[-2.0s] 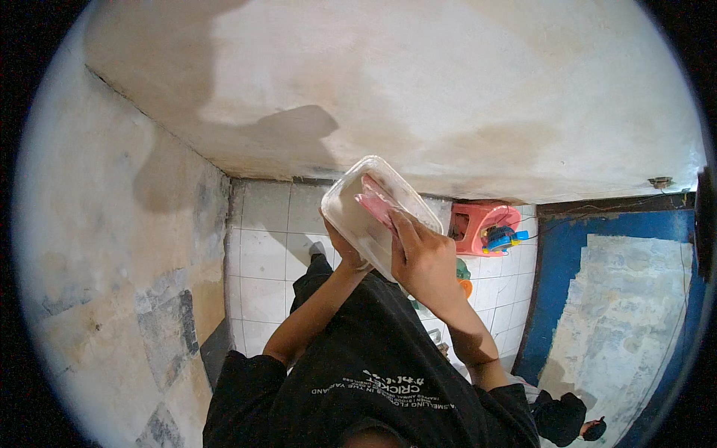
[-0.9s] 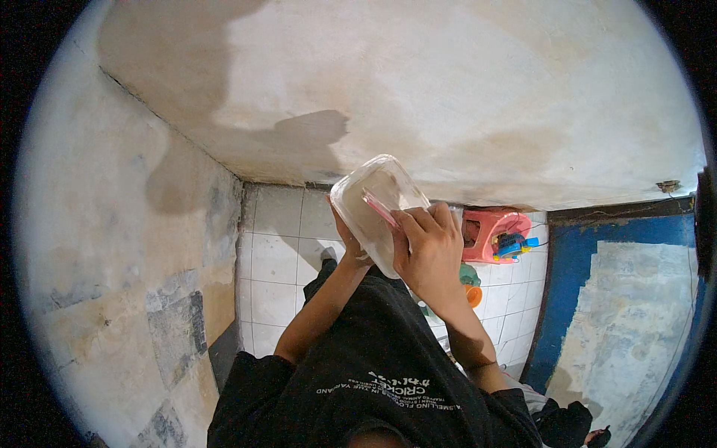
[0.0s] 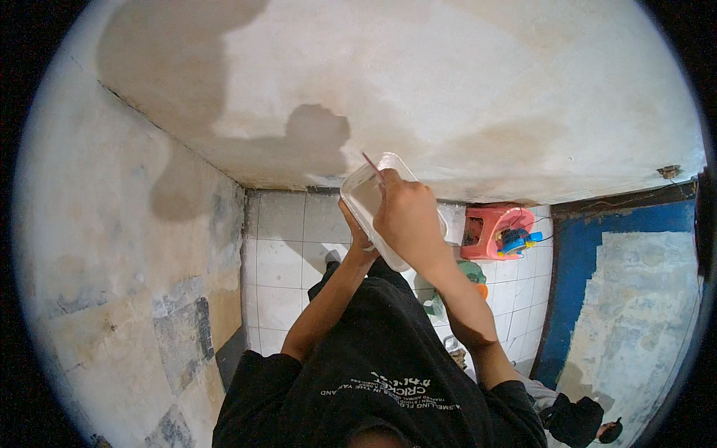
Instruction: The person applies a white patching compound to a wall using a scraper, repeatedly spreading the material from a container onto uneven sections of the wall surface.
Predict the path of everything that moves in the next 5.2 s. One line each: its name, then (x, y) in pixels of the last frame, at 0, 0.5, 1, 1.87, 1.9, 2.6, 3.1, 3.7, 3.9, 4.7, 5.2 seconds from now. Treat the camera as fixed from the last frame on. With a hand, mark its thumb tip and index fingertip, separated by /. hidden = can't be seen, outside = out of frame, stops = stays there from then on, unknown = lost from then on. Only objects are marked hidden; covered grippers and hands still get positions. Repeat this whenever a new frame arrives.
white plastic container: (391, 209) (384, 208) (386, 208) hidden hidden hidden (369, 199) (374, 205) (378, 207) (381, 215) (375, 202)
red plastic scraper: (378, 172) (366, 184) (365, 186) (376, 189) (376, 189) (365, 209) (363, 215) (399, 187) (384, 201) (404, 199) (405, 194)
right hand: (386, 192)/(386, 185) (374, 210)/(372, 191) (364, 216)/(365, 173) (383, 216)/(375, 188) (383, 214)/(375, 186) (368, 238)/(362, 207) (370, 232)/(361, 209) (409, 198)/(409, 187) (394, 203)/(396, 193) (417, 198)/(422, 195) (420, 192)/(423, 180)

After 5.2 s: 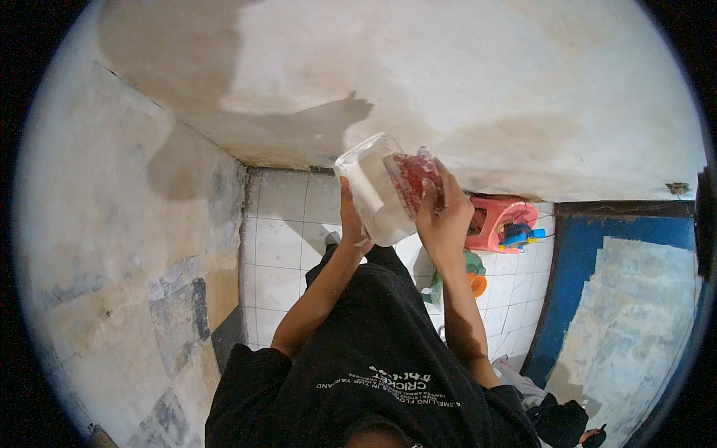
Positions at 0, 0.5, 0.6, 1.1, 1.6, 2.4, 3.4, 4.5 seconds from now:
red plastic scraper: (414, 183) (391, 180) (390, 181) (395, 185) (398, 185) (395, 184) (376, 186) (390, 186)
right hand: (430, 182)/(434, 169) (396, 202)/(393, 181) (391, 206)/(388, 183) (406, 194)/(405, 185) (409, 190)/(411, 182) (400, 192)/(402, 187) (385, 194)/(388, 187) (399, 191)/(402, 185)

